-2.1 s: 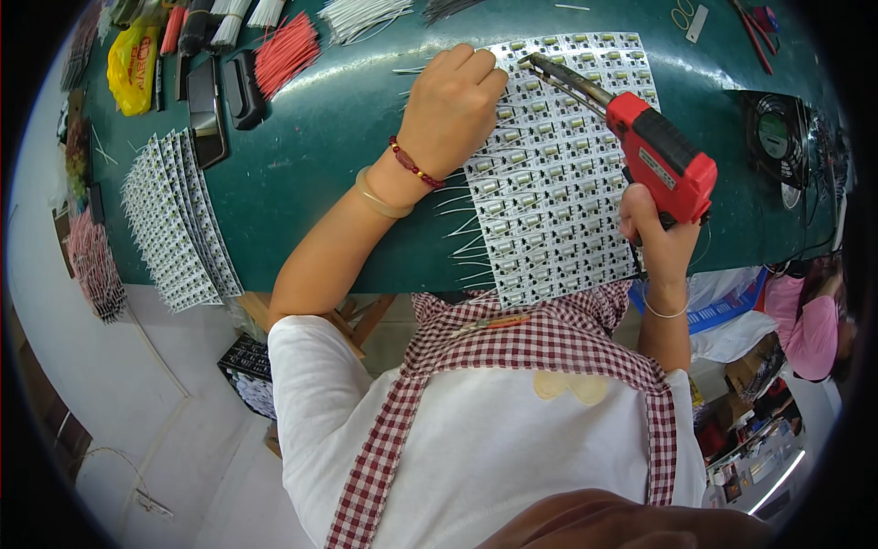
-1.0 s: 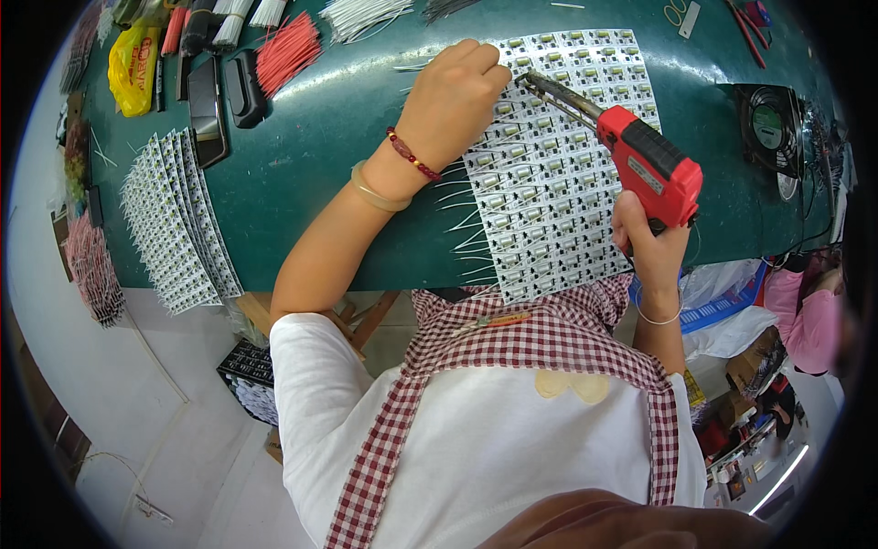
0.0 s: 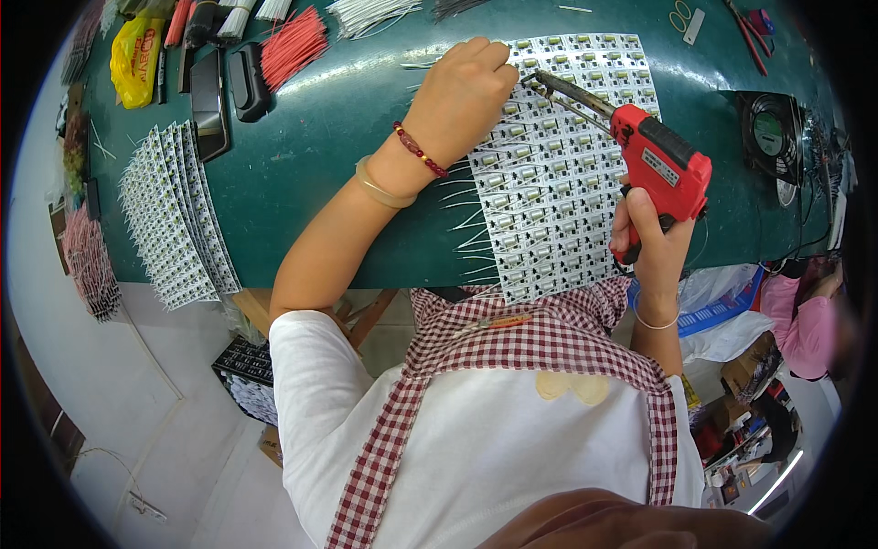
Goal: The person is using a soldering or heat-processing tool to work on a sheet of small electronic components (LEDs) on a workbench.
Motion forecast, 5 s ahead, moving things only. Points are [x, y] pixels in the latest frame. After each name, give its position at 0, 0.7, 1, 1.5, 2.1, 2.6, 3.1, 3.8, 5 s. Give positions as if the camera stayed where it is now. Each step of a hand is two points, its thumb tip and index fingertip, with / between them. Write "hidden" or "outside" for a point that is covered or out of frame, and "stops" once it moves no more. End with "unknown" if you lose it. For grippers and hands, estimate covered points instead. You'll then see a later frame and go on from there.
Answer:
red soldering gun: [660, 162] [671, 164] [659, 167] [648, 183] [638, 178] [664, 177] [675, 176] [810, 337] [739, 228]
left hand: [493, 83]/[507, 80] [493, 84]/[507, 81] [493, 82]/[504, 78] [492, 82]/[503, 79] [493, 82]/[506, 78] [492, 81]/[505, 78] [491, 80]/[503, 76] [494, 90]/[503, 90] [550, 242]/[580, 197]
right hand: [631, 187]/[627, 196] [639, 190]/[634, 180] [625, 193]/[621, 209] [607, 210]/[608, 216] [597, 209]/[604, 207] [624, 202]/[622, 207] [634, 197]/[628, 202] [804, 308]/[804, 296] [725, 236]/[716, 207]

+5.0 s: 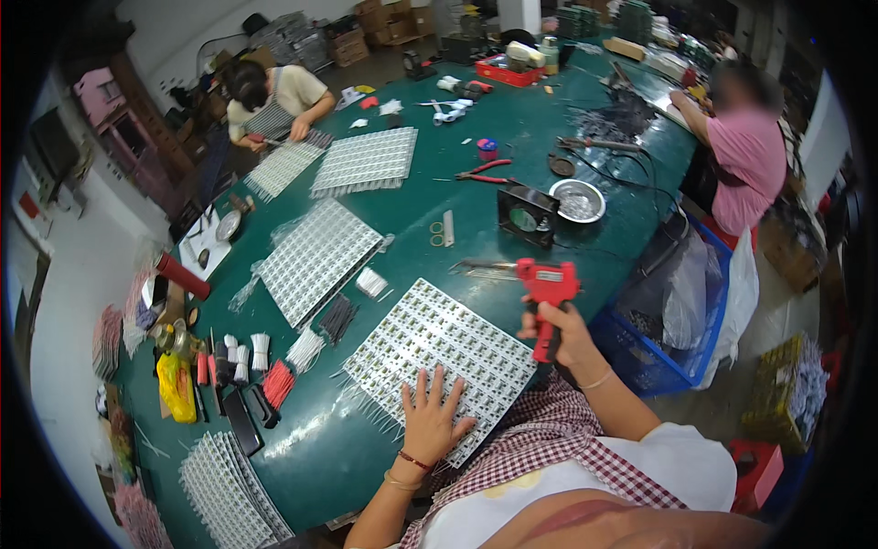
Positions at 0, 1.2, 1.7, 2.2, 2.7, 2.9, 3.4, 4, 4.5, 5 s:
red soldering gun: [549, 284] [498, 318] [491, 311] [498, 307] [503, 303] [501, 298] [503, 295] [503, 291] [501, 288] [523, 297]
left hand: [472, 420]/[461, 383] [455, 447]/[445, 409] [469, 447]/[465, 412] [458, 464]/[456, 432] [410, 480]/[402, 450] [397, 483]/[387, 453] [379, 492]/[358, 463] [372, 511]/[338, 484] outside/[333, 537] outside
right hand: [542, 302]/[525, 298] [495, 337]/[475, 328] [487, 333]/[471, 326] [493, 325]/[477, 324] [499, 320]/[485, 321] [499, 314]/[484, 319] [499, 310]/[486, 314] [499, 306]/[486, 311] [499, 302]/[484, 306] [519, 313]/[499, 315]

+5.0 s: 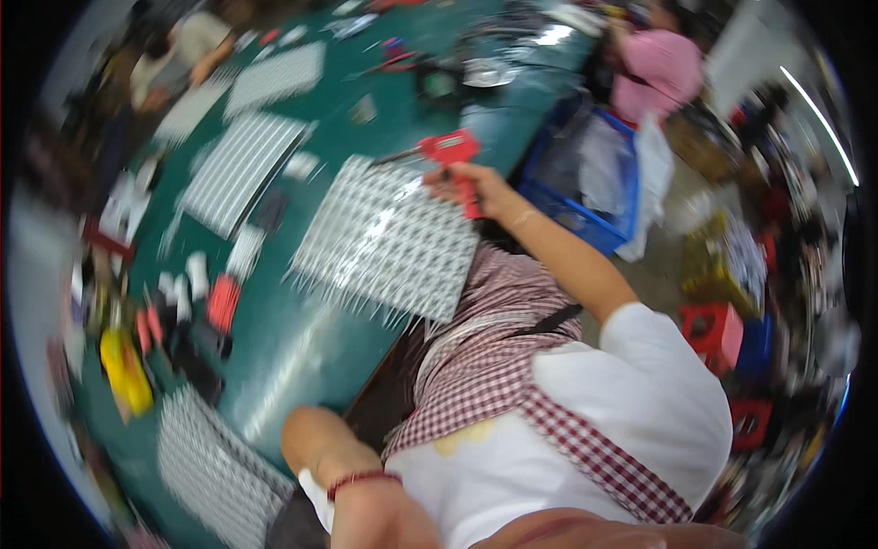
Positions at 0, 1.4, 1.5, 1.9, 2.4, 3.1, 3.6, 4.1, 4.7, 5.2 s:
red soldering gun: [451, 150] [472, 126] [478, 123] [471, 114] [476, 110] [471, 105] [470, 110] [422, 155] [421, 186] [412, 192]
small bunch of short white wires: hidden hidden hidden hidden hidden [306, 176] [301, 176] [398, 203] [411, 231] [405, 236]
left hand: [454, 539]/outside [308, 185]/[300, 183] [309, 186]/[302, 185] [306, 186]/[301, 187] [302, 183]/[296, 184] [310, 185]/[310, 186] [309, 183]/[309, 184] [397, 207]/[402, 205] [409, 237]/[412, 234] [400, 245]/[402, 245]
right hand: [451, 164]/[431, 174] [482, 139]/[462, 145] [487, 137]/[466, 142] [481, 128]/[461, 131] [485, 123]/[465, 128] [479, 121]/[458, 125] [476, 127]/[455, 129] [416, 198]/[408, 178] [415, 229]/[413, 216] [411, 237]/[407, 221]

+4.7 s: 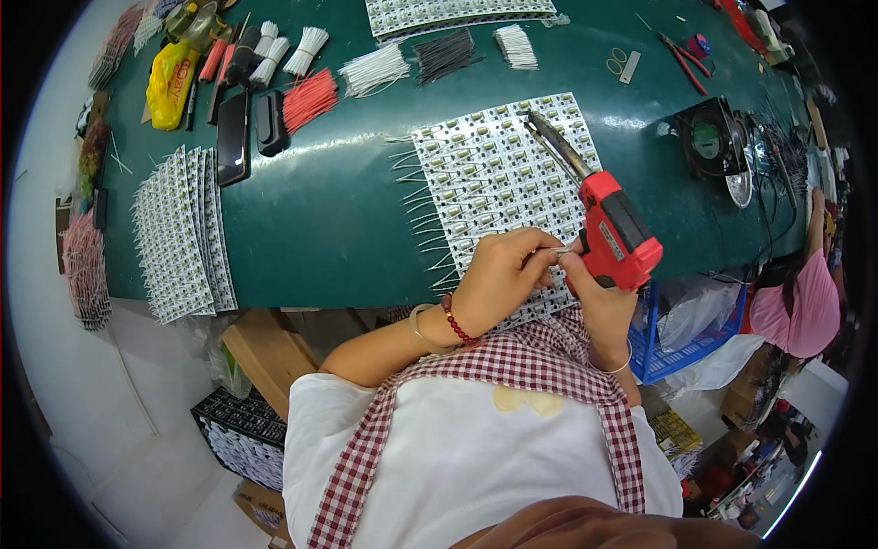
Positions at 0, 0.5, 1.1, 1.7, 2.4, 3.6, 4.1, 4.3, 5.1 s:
red soldering gun: [616, 233] [605, 229] [576, 232] [583, 212] [604, 213] [603, 159] [589, 160] stops
small bunch of short white wires: [561, 250] [552, 247] [545, 247] [532, 249] [528, 226] [463, 121] [467, 117] stops
left hand: [553, 252]/[557, 250] [539, 248]/[540, 247] [539, 252]/[537, 251] [526, 249]/[529, 244] [522, 228]/[526, 226] [449, 136]/[462, 125] [453, 136]/[466, 125] stops
right hand: [565, 256]/[579, 243] [555, 257]/[569, 240] [551, 261]/[577, 215] [560, 252]/[561, 232] [569, 247]/[567, 242] [584, 187]/[580, 182] [566, 185]/[572, 195] [562, 186]/[567, 196] [559, 188]/[567, 195]

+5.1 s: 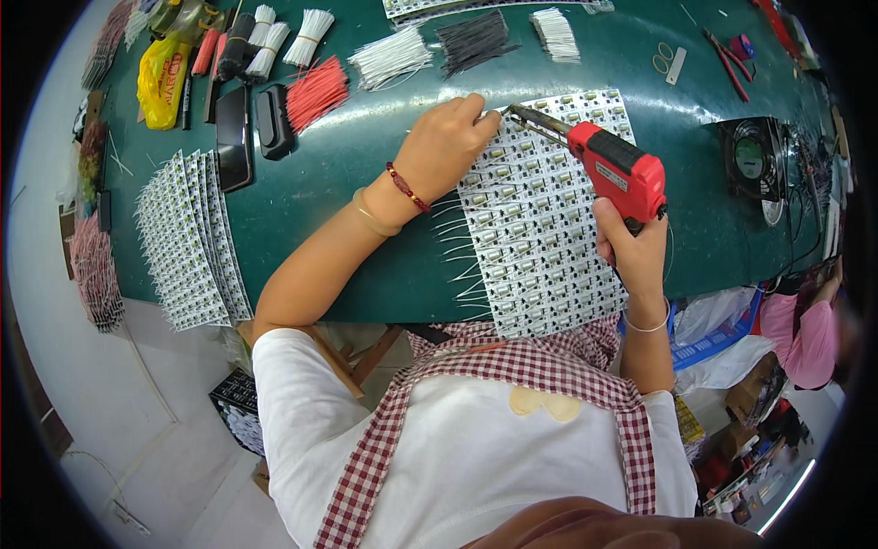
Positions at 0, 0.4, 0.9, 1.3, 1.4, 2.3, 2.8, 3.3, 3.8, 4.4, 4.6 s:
red soldering gun: [619, 170] [624, 171] [619, 172] [633, 161] [632, 161] [633, 181] [629, 187] [627, 191] [628, 191] [651, 187] [652, 181]
small bunch of short white wires: [495, 111] [494, 112] [496, 113] [497, 113] [497, 114] [497, 117] [497, 116] [498, 116] [499, 119] [492, 115] [478, 96]
right hand: [593, 203]/[599, 208] [596, 202]/[600, 206] [594, 201]/[598, 208] [610, 188]/[608, 201] [610, 187]/[607, 199] [606, 207]/[609, 222] [601, 215]/[604, 219] [596, 220]/[603, 216] [599, 217]/[603, 222] [620, 218]/[615, 203] [623, 210]/[618, 202]

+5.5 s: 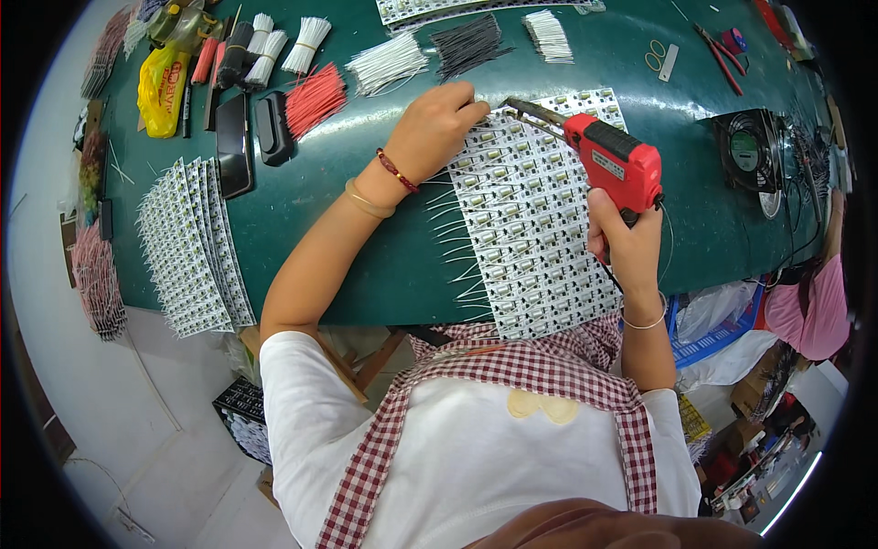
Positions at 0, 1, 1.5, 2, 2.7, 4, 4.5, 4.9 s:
red soldering gun: [616, 161] [617, 159] [613, 159] [642, 160] [728, 193] [607, 191] [559, 207] [557, 204]
right hand: [588, 192]/[589, 201] [593, 188]/[591, 206] [589, 189]/[590, 209] [616, 185]/[609, 192] [709, 208]/[689, 191] [577, 233]/[598, 183] [542, 244]/[570, 214] [542, 240]/[567, 214]

